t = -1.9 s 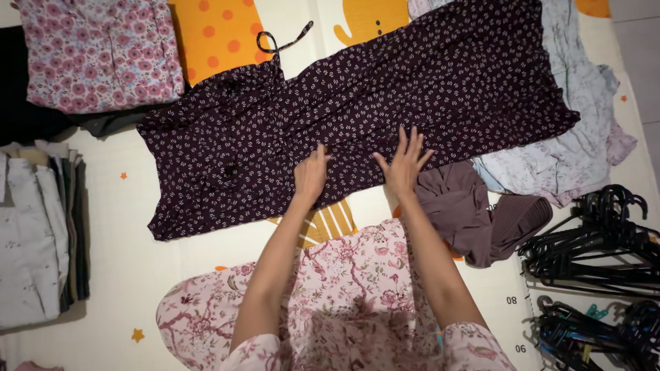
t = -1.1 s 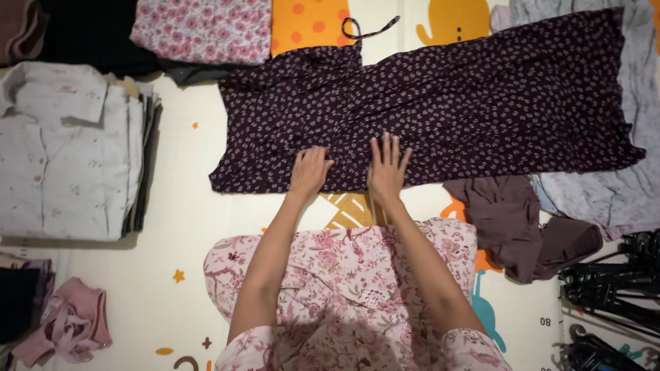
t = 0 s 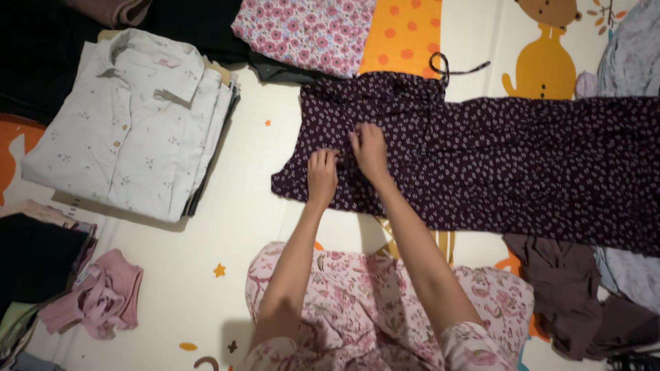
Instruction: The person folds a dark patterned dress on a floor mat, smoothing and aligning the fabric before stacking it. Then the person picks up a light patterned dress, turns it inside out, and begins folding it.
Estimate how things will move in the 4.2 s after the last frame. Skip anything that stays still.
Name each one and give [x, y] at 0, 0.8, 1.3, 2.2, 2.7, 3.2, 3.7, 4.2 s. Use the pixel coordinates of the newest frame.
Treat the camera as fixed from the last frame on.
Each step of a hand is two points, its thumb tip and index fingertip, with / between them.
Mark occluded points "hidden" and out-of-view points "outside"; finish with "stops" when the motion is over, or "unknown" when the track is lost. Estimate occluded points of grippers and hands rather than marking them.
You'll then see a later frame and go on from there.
dark purple patterned dress: [480, 165] [484, 165] [492, 174] [493, 176] [489, 173] [486, 166] stops
left hand: [335, 159]/[335, 151] [342, 161]/[334, 158] [378, 113]/[376, 123] [349, 87]/[351, 82] [369, 112]/[370, 90] [339, 148]/[330, 147] [322, 139]/[319, 146] [331, 158]/[322, 151]
right hand: [353, 135]/[359, 131] [408, 102]/[410, 91] [385, 135]/[387, 127] [388, 127]/[395, 117] [405, 98]/[413, 86] [350, 132]/[365, 107] [370, 96]/[377, 80] [402, 84]/[403, 77]

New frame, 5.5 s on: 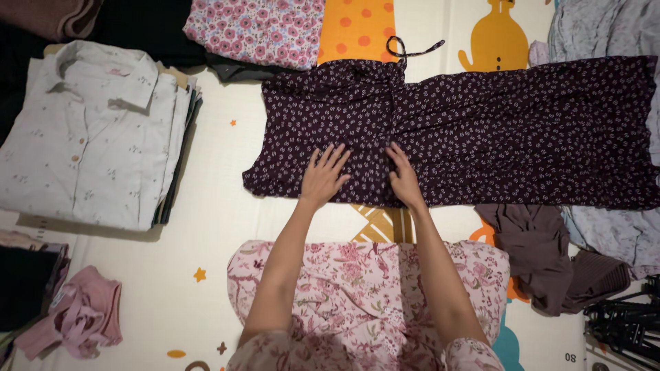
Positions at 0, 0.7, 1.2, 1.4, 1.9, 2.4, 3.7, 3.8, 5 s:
left hand: [350, 176]/[347, 151] [379, 140]/[377, 119] [396, 141]/[391, 116] [402, 142]/[389, 113] [385, 114]/[375, 91] [387, 116]/[383, 89] [321, 77]/[312, 65] [306, 80]/[298, 65] [263, 89]/[266, 83]
right hand: [394, 176]/[387, 150] [389, 116]/[408, 100] [483, 107]/[490, 98] [467, 120]/[490, 107] [407, 84]/[401, 86] [476, 146]/[482, 128] [381, 68]/[386, 54] [367, 58]/[374, 49] [332, 154]/[335, 143]

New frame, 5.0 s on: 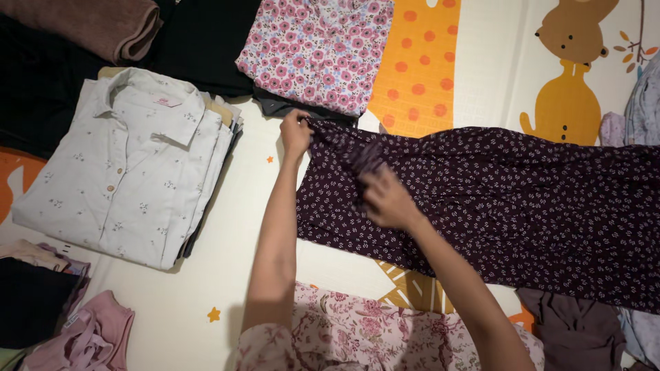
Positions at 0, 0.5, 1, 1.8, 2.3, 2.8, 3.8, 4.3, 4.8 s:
dark purple patterned dress: [493, 208] [486, 203] [487, 210] [507, 205] [497, 212] [502, 218] [498, 220] [487, 215] [483, 216]
left hand: [304, 123]/[307, 117] [314, 122]/[301, 118] [312, 118]/[299, 107] [338, 124]/[331, 102] [394, 154]/[398, 138] [485, 165]/[485, 136] [545, 150]/[547, 143] [549, 144]/[557, 136] [561, 160]/[573, 145]
right hand: [367, 205]/[372, 196] [343, 164]/[361, 151] [341, 176]/[339, 163] [422, 151]/[424, 144] [459, 150]/[465, 140] [512, 151]/[517, 147] [621, 179]/[618, 167] outside outside

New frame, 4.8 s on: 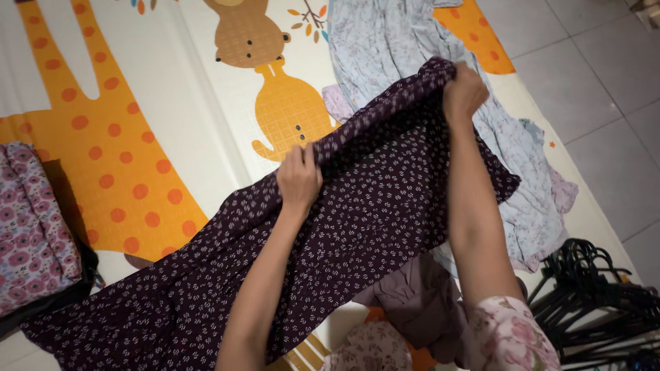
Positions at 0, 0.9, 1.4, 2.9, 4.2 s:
dark purple patterned dress: [299, 247] [287, 248] [289, 248] [316, 240] [317, 232]
left hand: [310, 163]/[307, 147] [337, 210]/[338, 200] [358, 218]/[346, 196] [262, 239]/[269, 216] [223, 232]/[227, 226]
right hand: [458, 78]/[462, 70] [453, 156]/[474, 132] [460, 148]/[486, 129] [331, 171]/[332, 152] [320, 187]/[333, 155]

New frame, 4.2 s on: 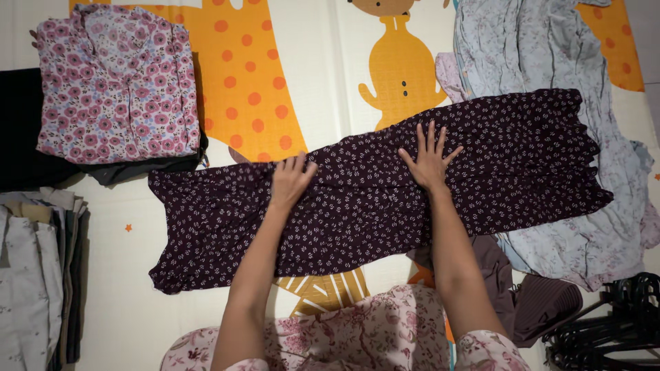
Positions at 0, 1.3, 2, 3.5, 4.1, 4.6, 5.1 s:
dark purple patterned dress: [384, 191] [372, 194] [355, 189] [346, 214] [345, 218] [346, 214] [353, 205]
left hand: [303, 162]/[309, 158] [247, 167]/[242, 162] [218, 225]/[209, 218] [239, 248]/[236, 239] [234, 242]/[233, 235] [221, 265]/[220, 254] [238, 265]/[243, 254]
right hand: [399, 151]/[421, 125] [347, 166]/[368, 139] [254, 201]/[247, 194] [252, 258]/[248, 241] [250, 244]/[248, 236] [267, 247]/[269, 243] [283, 244]/[267, 237]

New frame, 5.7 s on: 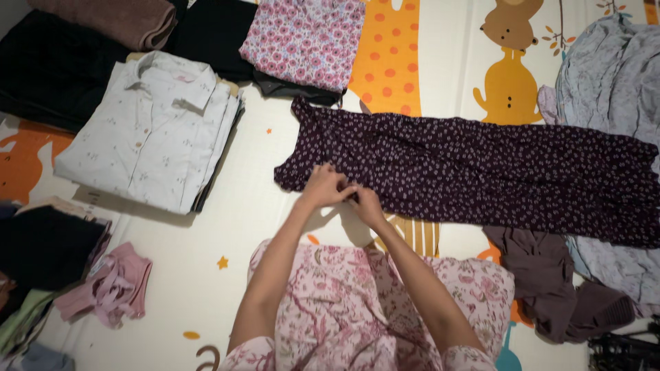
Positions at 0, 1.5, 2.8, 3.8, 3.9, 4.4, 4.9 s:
dark purple patterned dress: [459, 171] [458, 171] [449, 182] [437, 173] stops
left hand: [351, 189]/[343, 185] [366, 141]/[365, 131] [493, 194]/[496, 180] [535, 206]/[523, 197] [530, 201]/[516, 198] [528, 195]/[521, 187] [523, 197]/[533, 192]
right hand: [347, 199]/[343, 188] [376, 144]/[377, 130] [557, 200]/[560, 195] [591, 222]/[596, 212] [605, 219]/[606, 211] [601, 200]/[615, 200] [603, 198]/[623, 199]

